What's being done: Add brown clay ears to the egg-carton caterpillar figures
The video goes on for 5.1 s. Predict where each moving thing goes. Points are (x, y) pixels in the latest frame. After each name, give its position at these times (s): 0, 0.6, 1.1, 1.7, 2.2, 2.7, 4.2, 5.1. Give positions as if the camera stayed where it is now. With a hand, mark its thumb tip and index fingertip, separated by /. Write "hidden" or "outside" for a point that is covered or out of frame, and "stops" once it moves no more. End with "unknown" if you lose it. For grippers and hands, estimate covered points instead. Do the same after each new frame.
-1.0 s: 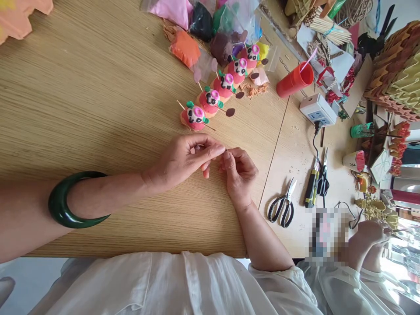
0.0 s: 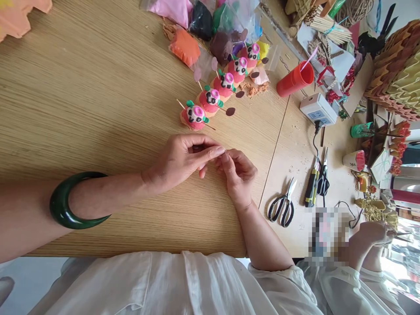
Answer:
left hand: (224, 151)/(220, 157) (225, 155)/(220, 161) (227, 155)/(224, 161) (228, 155)/(218, 167) (224, 149)/(216, 158) (224, 150)/(219, 156) (223, 151)/(218, 157) (225, 150)/(222, 155)
right hand: (223, 155)/(219, 162) (233, 152)/(229, 157) (230, 152)/(229, 158) (230, 152)/(228, 160) (232, 151)/(226, 155) (224, 153)/(223, 157) (223, 154)/(219, 157) (227, 152)/(224, 158)

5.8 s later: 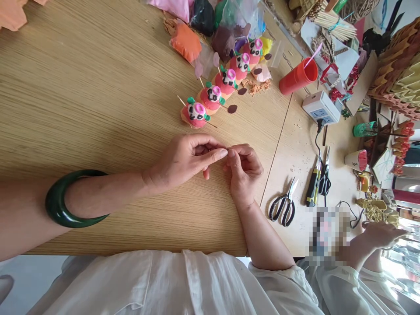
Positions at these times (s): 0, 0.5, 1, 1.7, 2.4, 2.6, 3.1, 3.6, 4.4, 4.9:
left hand: (227, 153)/(223, 157) (226, 146)/(219, 154) (224, 146)/(218, 153) (223, 144)/(221, 152) (224, 144)/(222, 152) (226, 146)/(219, 155) stops
right hand: (230, 151)/(228, 156) (227, 151)/(226, 155) (221, 154)/(219, 156) (225, 152)/(220, 156) (228, 149)/(226, 156) (226, 150)/(225, 156) (229, 148)/(228, 156) (224, 151)/(224, 155) (221, 154)/(221, 156) (224, 152)/(224, 156)

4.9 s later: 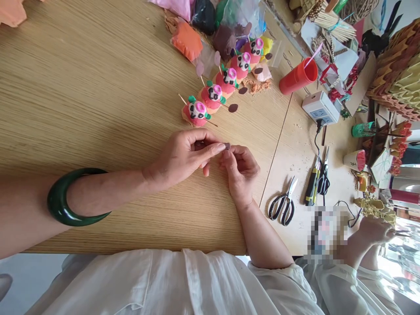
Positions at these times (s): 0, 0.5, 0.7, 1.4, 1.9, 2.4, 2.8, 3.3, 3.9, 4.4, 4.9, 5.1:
small brown clay ear: (227, 146) (226, 145) (228, 145) (223, 122) (217, 123) (216, 121) (216, 122) (215, 119) (214, 120) (210, 114) stops
left hand: (226, 147)/(220, 153) (225, 145)/(220, 151) (224, 142)/(221, 152) (215, 133)/(221, 131) (213, 114)/(218, 131) (218, 111)/(213, 134) (219, 120)/(209, 135) (217, 117)/(213, 134) (217, 117)/(213, 135) (212, 109)/(214, 134) (212, 110)/(213, 130) (212, 113)/(211, 129)
right hand: (224, 151)/(225, 155) (227, 150)/(227, 154) (232, 148)/(229, 152) (223, 122)/(229, 131) (218, 122)/(225, 131) (214, 125)/(224, 133) (208, 120)/(222, 132) (224, 120)/(221, 141) (219, 127)/(221, 123) (221, 125)/(216, 129) (219, 126)/(215, 125) (215, 125)/(213, 126)

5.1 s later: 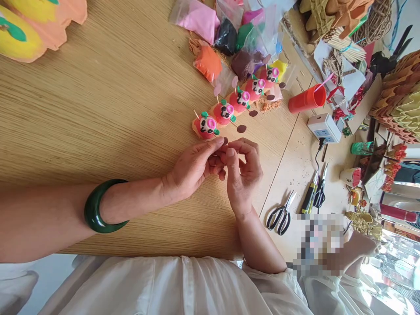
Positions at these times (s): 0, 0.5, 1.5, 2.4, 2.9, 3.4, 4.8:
pink egg-carton caterpillar strip: (240, 101) (240, 101) (240, 101) (240, 101) (246, 115) (243, 125) (250, 116)
small brown clay ear: (225, 141) (225, 140) (224, 141) (224, 141) (237, 158) (244, 170) (257, 161)
left hand: (227, 137)/(226, 153) (224, 133)/(224, 152) (227, 128)/(237, 149) (192, 146)/(186, 123) (219, 151)/(218, 135) (222, 168)/(226, 153) (222, 178)/(227, 172)
right hand: (229, 149)/(227, 149) (226, 142)/(224, 149) (221, 166)/(217, 157) (247, 158)/(242, 155) (248, 159)/(240, 158) (255, 159)/(245, 160) (230, 175)/(221, 179)

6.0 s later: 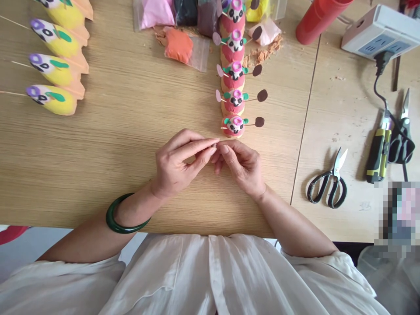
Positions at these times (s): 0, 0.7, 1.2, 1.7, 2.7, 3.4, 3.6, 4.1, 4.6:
left hand: (212, 147)/(219, 140) (213, 150)/(218, 153) (217, 152)/(213, 160) (218, 152)/(214, 155) (217, 147)/(211, 159) (218, 152)/(210, 161) (218, 152)/(211, 160) (218, 150)/(211, 161) (217, 152)/(212, 157)
right hand: (221, 147)/(215, 155) (220, 153)/(221, 147) (216, 154)/(208, 146) (215, 155)/(204, 146) (216, 153)/(210, 148) (214, 154)/(208, 145) (215, 155)/(212, 146) (214, 154)/(211, 149) (219, 149)/(211, 141)

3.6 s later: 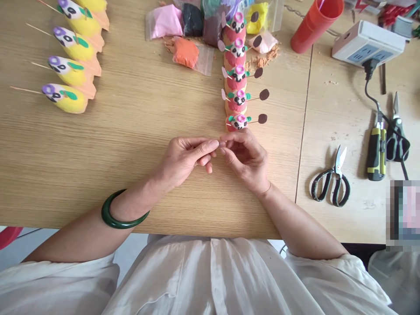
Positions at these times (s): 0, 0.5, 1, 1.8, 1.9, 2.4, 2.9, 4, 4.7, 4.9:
small brown clay ear: (220, 145) (220, 145) (219, 144) (215, 134) (216, 135) (218, 144) (220, 145) (222, 148) stops
left hand: (224, 146)/(217, 154) (225, 143)/(217, 156) (223, 146)/(218, 153) (210, 124)/(221, 138) (209, 123)/(221, 142) (217, 137)/(224, 148) (222, 145)/(220, 151) (221, 153)/(228, 143) (221, 146)/(225, 155) (223, 149)/(223, 154)
right hand: (220, 150)/(218, 142) (220, 150)/(217, 144) (225, 145)/(217, 138) (225, 143)/(218, 139) (227, 143)/(222, 136) (220, 148)/(220, 146) (223, 146)/(218, 141) (223, 146)/(227, 163) (221, 151)/(216, 146) (222, 152)/(214, 145)

